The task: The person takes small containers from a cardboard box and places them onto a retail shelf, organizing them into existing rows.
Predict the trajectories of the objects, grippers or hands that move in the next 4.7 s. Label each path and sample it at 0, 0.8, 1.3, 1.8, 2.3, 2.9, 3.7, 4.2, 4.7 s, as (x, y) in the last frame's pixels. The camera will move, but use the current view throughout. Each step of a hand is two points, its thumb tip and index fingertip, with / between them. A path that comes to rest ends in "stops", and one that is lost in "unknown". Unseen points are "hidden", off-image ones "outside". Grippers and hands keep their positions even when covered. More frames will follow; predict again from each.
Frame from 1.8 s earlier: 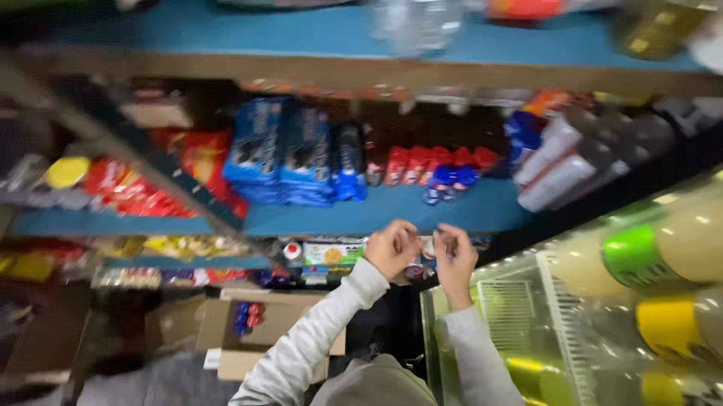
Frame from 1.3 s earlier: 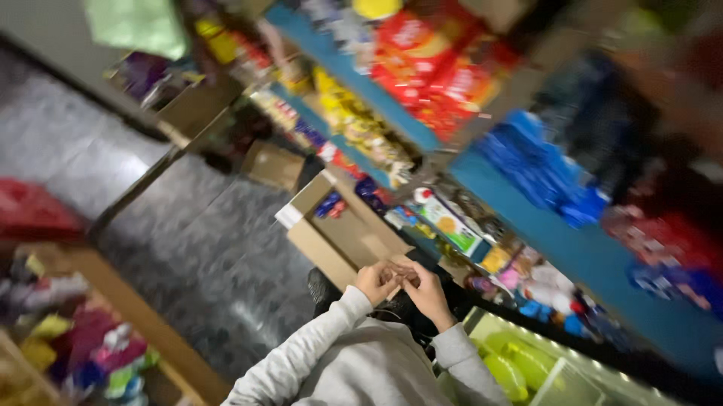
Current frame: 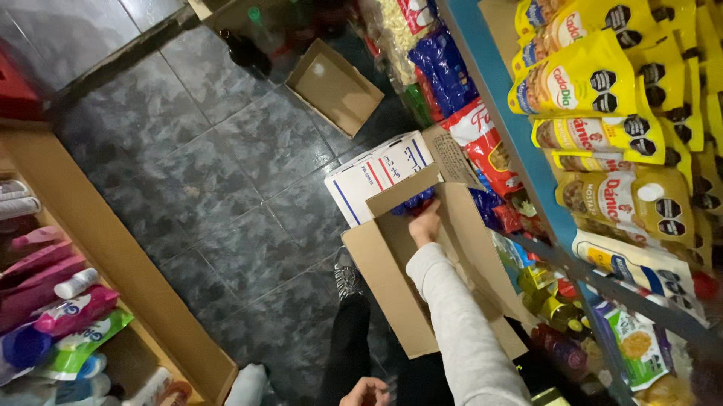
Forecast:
small red container: (428, 205) outside outside outside outside outside outside stops
small red container: (416, 211) (522, 397) outside outside outside outside outside outside hidden
left hand: (391, 390)/(388, 391) outside outside outside outside outside outside outside outside
right hand: (420, 217)/(438, 200) outside/(549, 372) outside outside outside outside outside outside outside

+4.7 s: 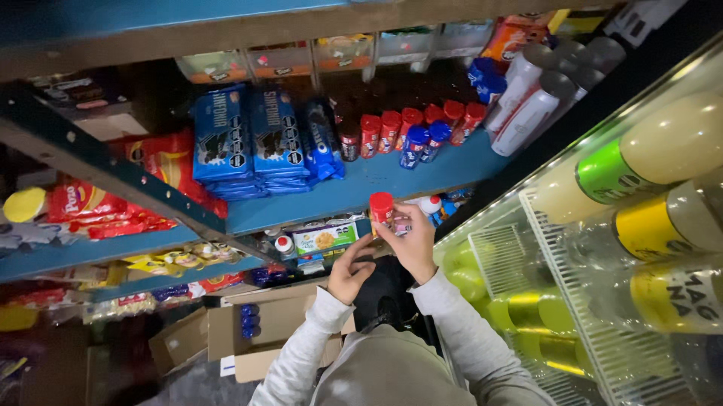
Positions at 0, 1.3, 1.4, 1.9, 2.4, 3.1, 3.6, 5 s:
small red container: (382, 214) (487, 133) (486, 132) (482, 127) stops
left hand: (374, 263)/(370, 234) (380, 280)/(384, 266) (381, 281)/(385, 267) (378, 281)/(382, 267) (351, 299)/(349, 284) (290, 390)/(287, 381) (287, 385)/(282, 377) (277, 404)/(275, 397)
right hand: (372, 224)/(393, 206) (476, 145)/(497, 136) (475, 147)/(495, 136) (470, 151)/(487, 139) (387, 248)/(388, 239) (270, 354)/(268, 343) (258, 352)/(249, 340) (253, 351)/(238, 335)

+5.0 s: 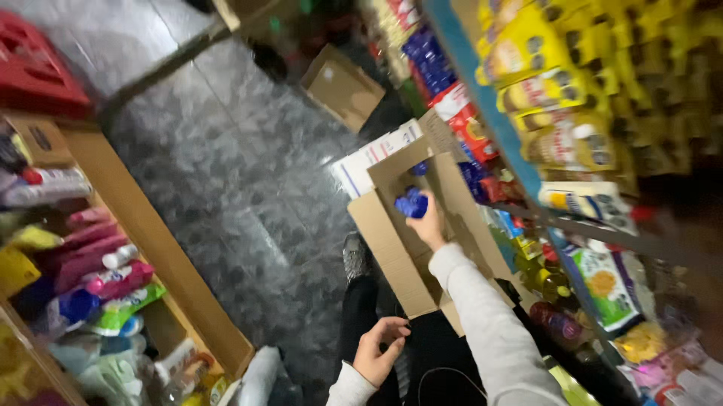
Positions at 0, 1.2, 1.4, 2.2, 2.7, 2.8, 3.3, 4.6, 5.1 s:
small blue container: (417, 204) outside outside outside outside outside outside stops
small blue container: (404, 205) outside outside outside outside outside outside outside outside
left hand: (403, 335)/(406, 324) outside outside outside outside outside outside outside outside
right hand: (407, 221)/(419, 192) outside outside outside outside outside outside outside outside

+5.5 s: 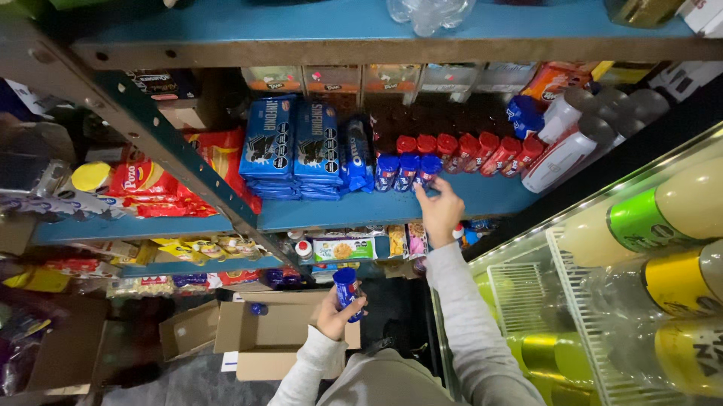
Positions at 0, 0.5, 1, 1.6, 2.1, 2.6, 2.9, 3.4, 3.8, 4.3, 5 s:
small blue container: (348, 292) (356, 289) (379, 289) (461, 171) (438, 168) stops
small blue container: (259, 308) (259, 308) (259, 308) (259, 308) (259, 308) (259, 308) (259, 308) (259, 308) (258, 316) (258, 323) (270, 328)
left hand: (363, 299)/(358, 283) (370, 303)/(356, 280) (392, 309)/(385, 275) (384, 312)/(382, 289) (378, 315)/(377, 296) (344, 344)/(342, 329) (307, 367)/(302, 353) (278, 402)/(277, 394) outside/(307, 400) outside/(288, 405) (262, 385)/(267, 373)
right hand: (415, 183)/(433, 177) (421, 196)/(435, 186) (379, 296)/(384, 280) (454, 180)/(468, 169) (450, 191)/(466, 177) (332, 323)/(329, 308) (271, 338)/(269, 323) (243, 329)/(243, 317) (254, 323)/(256, 314) (253, 333)/(251, 318) (264, 333)/(268, 317)

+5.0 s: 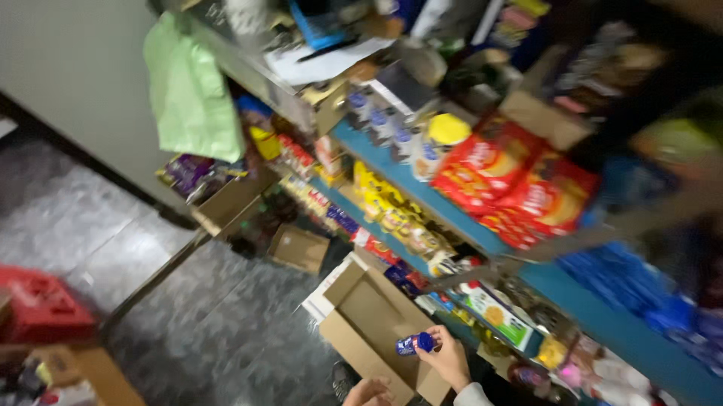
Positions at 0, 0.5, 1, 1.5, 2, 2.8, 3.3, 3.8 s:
small blue container: (415, 343) (571, 405) outside outside outside outside stops
left hand: (386, 392)/(391, 381) (474, 400)/(481, 389) outside outside outside outside outside (533, 396)/(521, 371)
right hand: (416, 349)/(426, 336) outside/(603, 394) outside outside outside outside outside outside

